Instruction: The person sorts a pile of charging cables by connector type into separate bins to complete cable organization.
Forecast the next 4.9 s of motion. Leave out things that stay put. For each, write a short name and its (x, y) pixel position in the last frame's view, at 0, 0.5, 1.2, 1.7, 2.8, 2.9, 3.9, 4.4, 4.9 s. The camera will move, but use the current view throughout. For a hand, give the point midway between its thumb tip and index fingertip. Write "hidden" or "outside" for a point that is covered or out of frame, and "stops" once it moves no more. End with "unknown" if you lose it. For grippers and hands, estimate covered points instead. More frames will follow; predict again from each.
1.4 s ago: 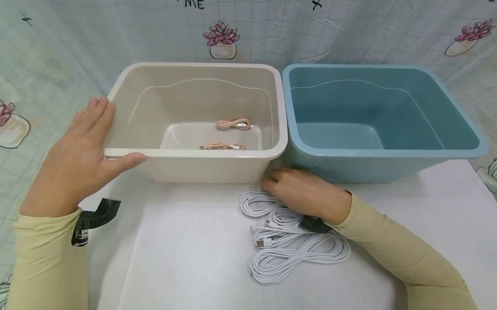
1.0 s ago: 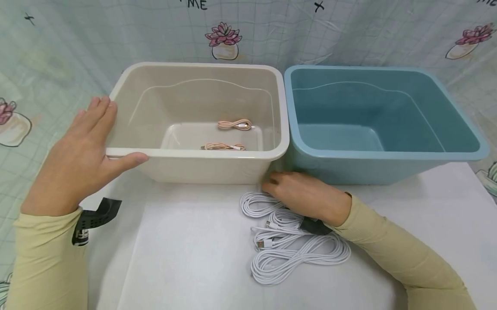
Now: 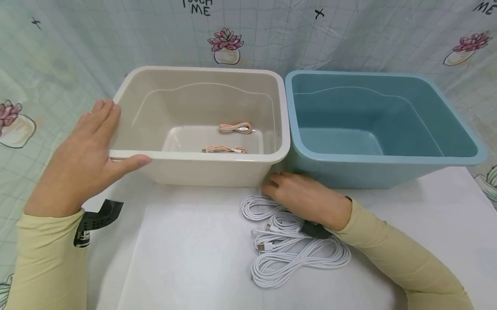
rose-gold coiled cable with yellow tie: hidden hidden hidden hidden (255, 200) (254, 199) (247, 125) (237, 98) (231, 81)
right hand: (274, 191) (273, 192) (270, 195) (264, 203) (255, 203) (253, 202) (238, 126) (225, 91) (216, 72)

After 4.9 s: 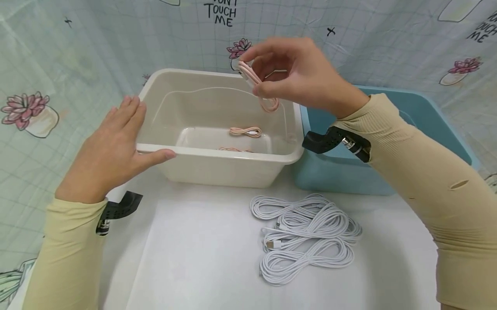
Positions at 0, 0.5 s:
rose-gold coiled cable with yellow tie: (259, 85) (246, 81)
right hand: (245, 76) (233, 72)

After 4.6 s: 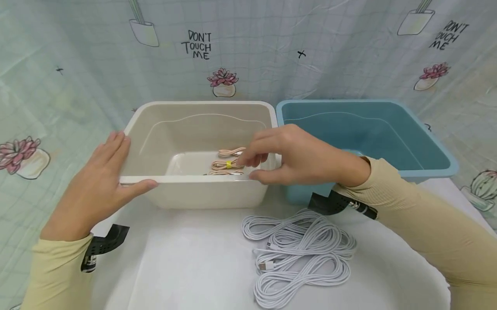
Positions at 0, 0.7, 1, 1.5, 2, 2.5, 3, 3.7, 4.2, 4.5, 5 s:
left hand: (137, 161) (138, 161) (139, 161) (138, 161) (139, 161) (137, 161) (163, 164) (263, 155) (305, 157) (306, 158) (302, 159)
right hand: (245, 173) (254, 229) (258, 238) (266, 243) (273, 248) (280, 254) (284, 255) (286, 252) (288, 248) (287, 247) (283, 245)

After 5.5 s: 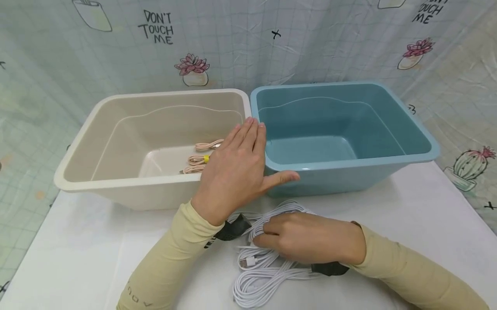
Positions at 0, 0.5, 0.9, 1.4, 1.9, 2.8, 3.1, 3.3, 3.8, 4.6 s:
white coiled USB cable: (276, 250) (276, 248) (275, 245) (275, 245) (277, 242) (285, 232) (288, 231) (292, 230) (296, 231) (312, 172)
right hand: (264, 244) (269, 244) (269, 241) (269, 241) (272, 238) (276, 231) (278, 231) (281, 232) (285, 232) (313, 168)

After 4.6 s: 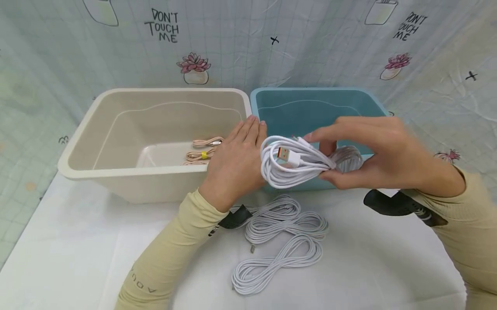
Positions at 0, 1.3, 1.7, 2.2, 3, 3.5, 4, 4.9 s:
white coiled USB cable: (317, 161) (320, 92) (315, 88) (305, 87) (298, 99) (300, 107) (300, 108) (288, 145)
left hand: (268, 140) (276, 146) stops
right hand: (315, 160) (314, 88) (308, 83) (297, 81) (291, 94) (291, 104) stops

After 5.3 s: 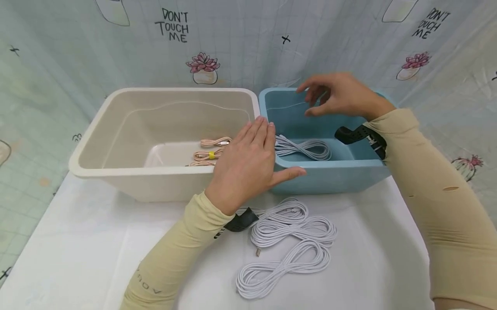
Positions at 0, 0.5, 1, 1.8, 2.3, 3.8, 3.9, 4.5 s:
right hand: (301, 102) (300, 101) (305, 119) (291, 207) (282, 237) (277, 226) (276, 229) (275, 232)

